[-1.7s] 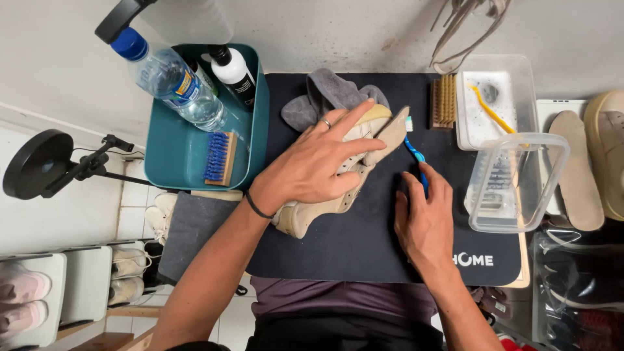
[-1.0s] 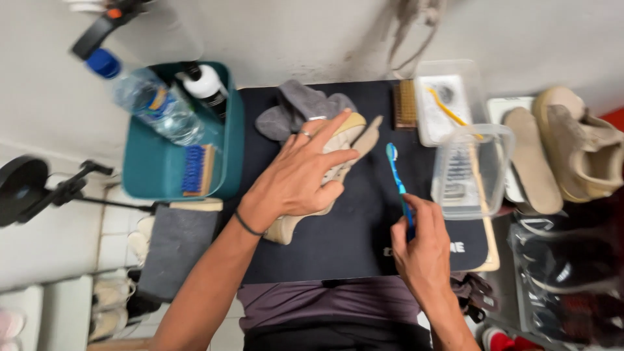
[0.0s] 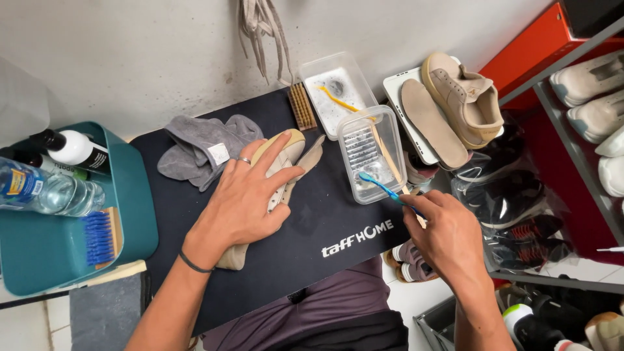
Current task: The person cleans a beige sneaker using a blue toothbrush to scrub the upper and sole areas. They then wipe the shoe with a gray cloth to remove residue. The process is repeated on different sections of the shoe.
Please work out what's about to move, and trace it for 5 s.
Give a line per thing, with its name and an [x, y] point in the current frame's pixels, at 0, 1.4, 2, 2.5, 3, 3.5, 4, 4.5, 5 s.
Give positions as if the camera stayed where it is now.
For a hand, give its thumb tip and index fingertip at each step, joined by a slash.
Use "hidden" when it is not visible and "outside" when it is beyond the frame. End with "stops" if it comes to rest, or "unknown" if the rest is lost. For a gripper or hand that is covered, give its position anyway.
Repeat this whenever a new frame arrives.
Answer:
beige sneaker: [268, 195] [251, 200] [244, 199] [243, 198] [243, 196] [240, 193] stops
blue toothbrush: [395, 197] [339, 233] [308, 211] [301, 229] [297, 228] [303, 218] [297, 232] [304, 215] [293, 233]
left hand: [280, 202]/[301, 174] [267, 197]/[294, 181] [266, 204]/[293, 185] [266, 204]/[292, 188] [265, 202]/[292, 184] [260, 197]/[287, 183] [263, 193]/[288, 181] [255, 191]/[285, 176] [254, 190]/[283, 174]
right hand: [408, 209]/[403, 198] [350, 246]/[343, 234] [332, 224]/[313, 211] [324, 237]/[304, 226] [321, 239]/[300, 226] [327, 226]/[306, 214] [321, 241]/[301, 229] [327, 226]/[308, 213] [317, 244]/[298, 230]

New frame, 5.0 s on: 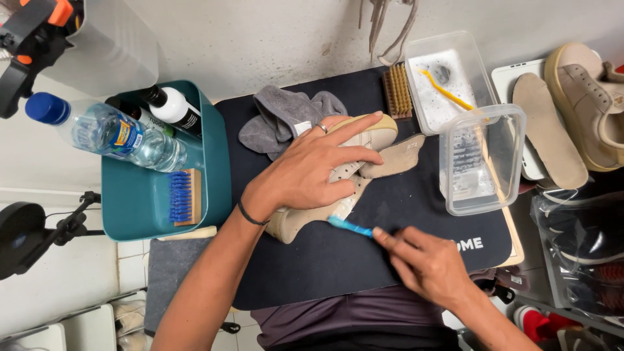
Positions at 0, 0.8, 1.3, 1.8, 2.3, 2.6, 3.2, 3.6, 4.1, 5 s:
blue toothbrush: [369, 232] [374, 225] [373, 226] [389, 207] [380, 218] [373, 226] [370, 229] [369, 231] [380, 217] [384, 213]
right hand: [392, 250]/[376, 231] [397, 245]/[381, 225] [397, 244]/[381, 224] [411, 227]/[397, 206] [404, 240]/[387, 215] [399, 246]/[379, 223] [396, 246]/[380, 224] [391, 250]/[375, 229] [403, 236]/[389, 216] [410, 238]/[391, 211]

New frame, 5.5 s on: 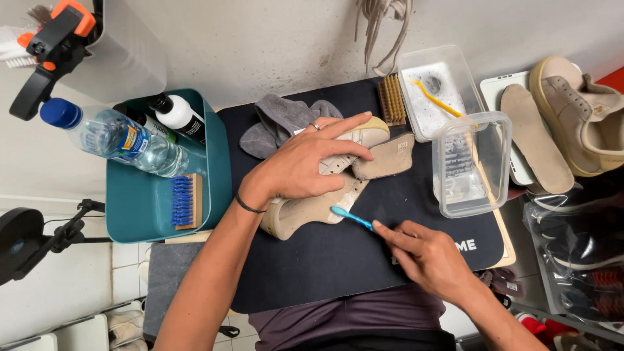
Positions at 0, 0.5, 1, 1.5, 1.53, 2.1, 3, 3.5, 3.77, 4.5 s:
blue toothbrush: [370, 225] [385, 206] [370, 227] [367, 233] [375, 223] [368, 233] [367, 232] [376, 215] [387, 207] [371, 227]
right hand: [394, 245]/[376, 222] [407, 226]/[390, 204] [391, 252]/[377, 227] [392, 254]/[375, 231] [394, 250]/[378, 226] [389, 254]/[374, 230] [391, 254]/[373, 228] [402, 238]/[383, 212] [404, 235]/[387, 208] [392, 254]/[380, 225]

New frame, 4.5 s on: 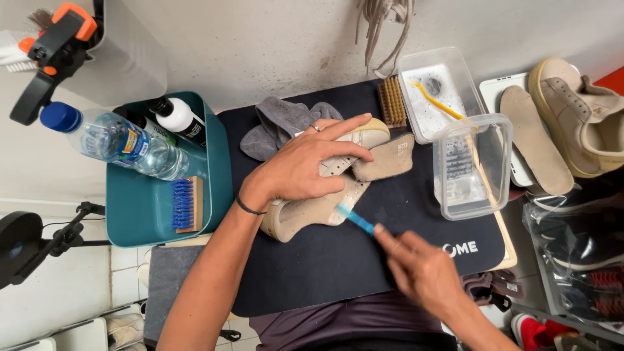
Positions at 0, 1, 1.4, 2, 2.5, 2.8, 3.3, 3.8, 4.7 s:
blue toothbrush: [371, 228] [368, 230] [363, 240] [383, 211] [373, 224] [364, 235] [375, 221] [382, 210] [386, 207]
right hand: [393, 255]/[380, 227] [392, 254]/[377, 227] [388, 262]/[371, 237] [405, 236]/[392, 209] [396, 248]/[380, 220] [389, 255]/[372, 230] [399, 246]/[382, 218] [404, 233]/[390, 205] [405, 230]/[393, 204]

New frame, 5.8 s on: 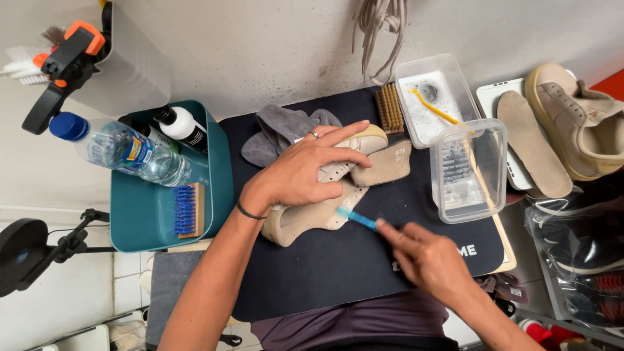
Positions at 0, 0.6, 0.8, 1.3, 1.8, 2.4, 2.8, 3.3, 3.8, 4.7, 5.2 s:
beige sneaker: [325, 186] [325, 187] [324, 187] [323, 187] [323, 187] [325, 188] [311, 197] [286, 203] [283, 204] [274, 203] [279, 207]
blue toothbrush: [373, 225] [364, 237] [373, 224] [364, 238] [364, 240] [430, 232] [436, 227] [389, 180] [335, 165] stops
gray cloth: [287, 133] [287, 133] [287, 133] [287, 133] [287, 133] [287, 133] [287, 133] [287, 133] [329, 150] [357, 237] [329, 212]
left hand: [334, 188]/[368, 174] [333, 187]/[368, 173] [331, 188]/[367, 174] [330, 186]/[366, 173] [331, 187]/[367, 172] [331, 189]/[370, 172] [299, 190]/[345, 165] [261, 200]/[278, 153] [261, 197]/[278, 151] [264, 190]/[286, 153] [279, 203]/[303, 166]
right hand: [398, 247]/[380, 220] [390, 258]/[369, 232] [396, 248]/[381, 220] [392, 260]/[372, 232] [391, 258]/[372, 233] [443, 252]/[426, 221] [418, 242]/[414, 216] [371, 185]/[372, 164] [327, 161]/[332, 148] [403, 226]/[389, 196] [321, 214]/[338, 200]

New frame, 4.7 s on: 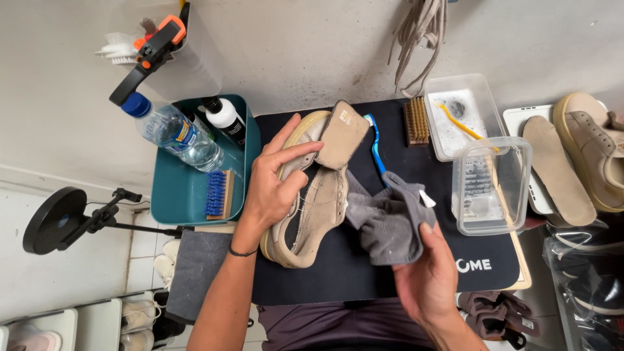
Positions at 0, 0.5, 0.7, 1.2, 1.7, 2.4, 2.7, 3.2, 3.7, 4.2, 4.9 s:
beige sneaker: [306, 190] [312, 193] [317, 199] [326, 204] [320, 204] [319, 205] [313, 200] [312, 204] [311, 208] [316, 206] [320, 200]
gray cloth: [388, 219] [361, 199] [354, 201] [358, 208] [355, 218] [354, 215] [352, 217] [353, 217] [356, 215] [366, 210] [361, 204]
left hand: [299, 177]/[323, 146] [313, 190]/[339, 158] [318, 200]/[347, 172] [331, 207]/[359, 179] [315, 202]/[347, 171] [314, 198]/[342, 169] [307, 192]/[334, 164] [314, 188]/[332, 160] [317, 188]/[348, 180] [310, 185]/[338, 159] [321, 201]/[349, 162]
right hand: [423, 227]/[411, 199] [345, 209]/[362, 198] [342, 202]/[365, 212] [353, 204]/[354, 205] [345, 225]/[360, 236] [352, 223]/[347, 221] [351, 226]/[354, 240] [350, 224]/[345, 231] [353, 222]/[348, 223] [371, 227]/[359, 226] [356, 219]/[355, 213]

